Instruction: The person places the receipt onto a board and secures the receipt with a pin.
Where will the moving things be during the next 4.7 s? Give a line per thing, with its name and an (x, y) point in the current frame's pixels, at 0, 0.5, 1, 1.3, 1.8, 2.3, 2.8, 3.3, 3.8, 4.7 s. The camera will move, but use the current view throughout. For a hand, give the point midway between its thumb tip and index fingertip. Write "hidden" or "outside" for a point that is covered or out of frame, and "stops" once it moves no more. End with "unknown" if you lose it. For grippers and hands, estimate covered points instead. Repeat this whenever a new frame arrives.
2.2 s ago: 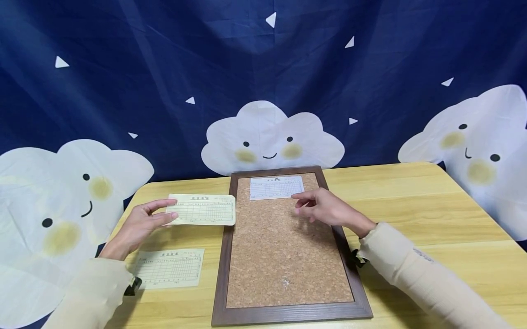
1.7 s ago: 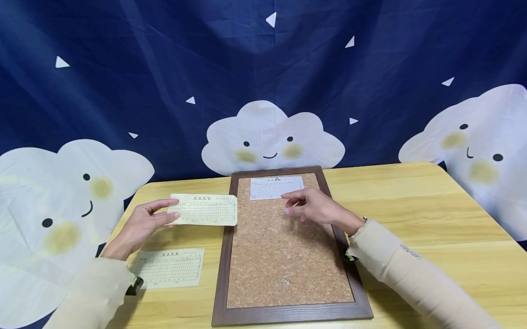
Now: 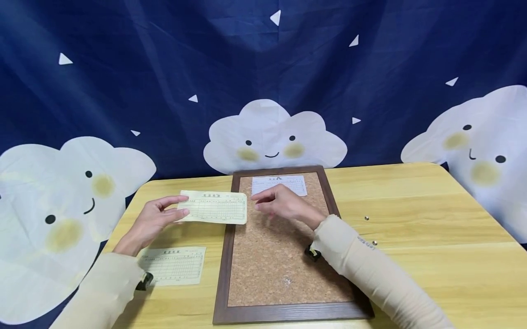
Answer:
pale yellow paper receipt: (212, 207) (218, 205) (220, 205) (222, 205) (225, 203) (231, 201) (236, 199) (239, 198) (243, 196) (252, 193)
left hand: (185, 205) (191, 203) (194, 203) (196, 203) (199, 203) (201, 203) (205, 202) (208, 201) (212, 199) (220, 195)
right hand: (251, 205) (249, 206) (248, 206) (250, 205) (252, 203) (260, 199) (264, 197) (268, 196) (272, 194) (281, 190)

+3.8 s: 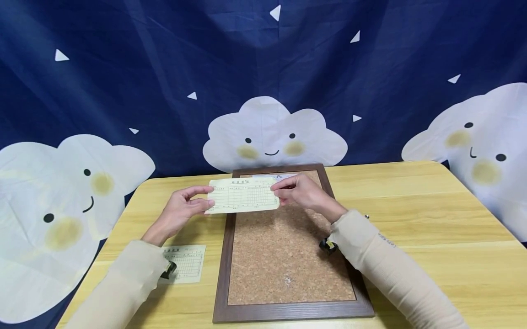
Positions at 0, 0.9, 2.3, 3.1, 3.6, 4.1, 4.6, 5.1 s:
pale yellow paper receipt: (242, 195) (252, 192) (270, 188) (277, 189) (280, 192) (280, 195) stops
left hand: (211, 197) (220, 194) (239, 189) (248, 191) (250, 194) (250, 196) stops
right hand: (272, 193) (281, 189) (301, 185) (308, 187) (309, 190) (308, 193) stops

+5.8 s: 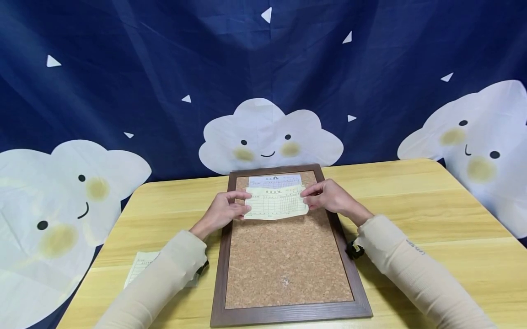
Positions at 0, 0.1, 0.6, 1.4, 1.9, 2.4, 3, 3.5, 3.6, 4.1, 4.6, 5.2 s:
right hand: (301, 200) (301, 200) (300, 202) (300, 204) (301, 205) (301, 206) (302, 211) stops

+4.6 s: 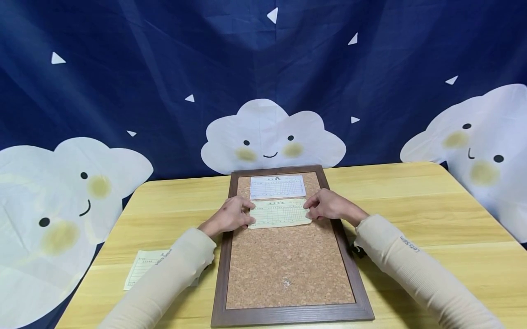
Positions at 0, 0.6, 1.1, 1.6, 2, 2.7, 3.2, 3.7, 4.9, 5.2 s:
small metal pushpin: hidden hidden hidden hidden (366, 218) hidden hidden (365, 218) (361, 214) (354, 210)
right hand: (305, 213) (305, 215) (308, 216) (317, 208) (332, 204) (347, 208) (358, 214) (363, 221) (360, 214) (355, 210)

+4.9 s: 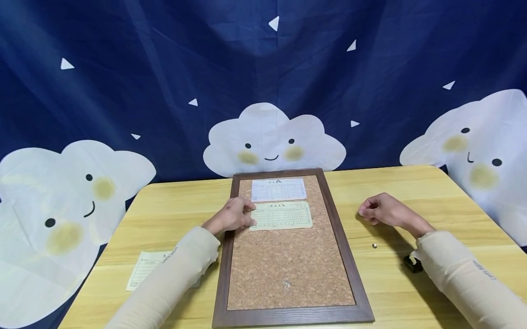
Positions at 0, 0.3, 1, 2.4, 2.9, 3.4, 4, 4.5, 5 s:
small metal pushpin: (361, 216) (354, 212) (348, 207) (338, 203) (334, 199) (329, 195) (322, 192) (319, 190) (314, 190)
right hand: (360, 216) (355, 212) (347, 207) (339, 204) (334, 201) (331, 197) (324, 194) (320, 192) (315, 192)

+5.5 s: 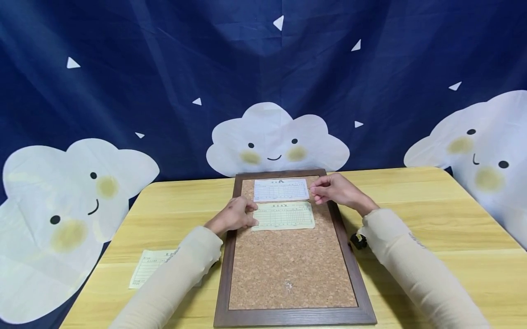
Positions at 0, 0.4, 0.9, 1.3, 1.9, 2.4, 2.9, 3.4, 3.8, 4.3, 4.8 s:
small metal pushpin: (310, 189) (305, 189) (299, 188) (297, 188) (293, 188) (291, 187) (287, 188) (284, 191) (283, 193) (281, 196) (282, 201)
right hand: (311, 191) (306, 190) (300, 189) (298, 189) (295, 188) (292, 188) (288, 188) (284, 190) (283, 192) (281, 196) (283, 200)

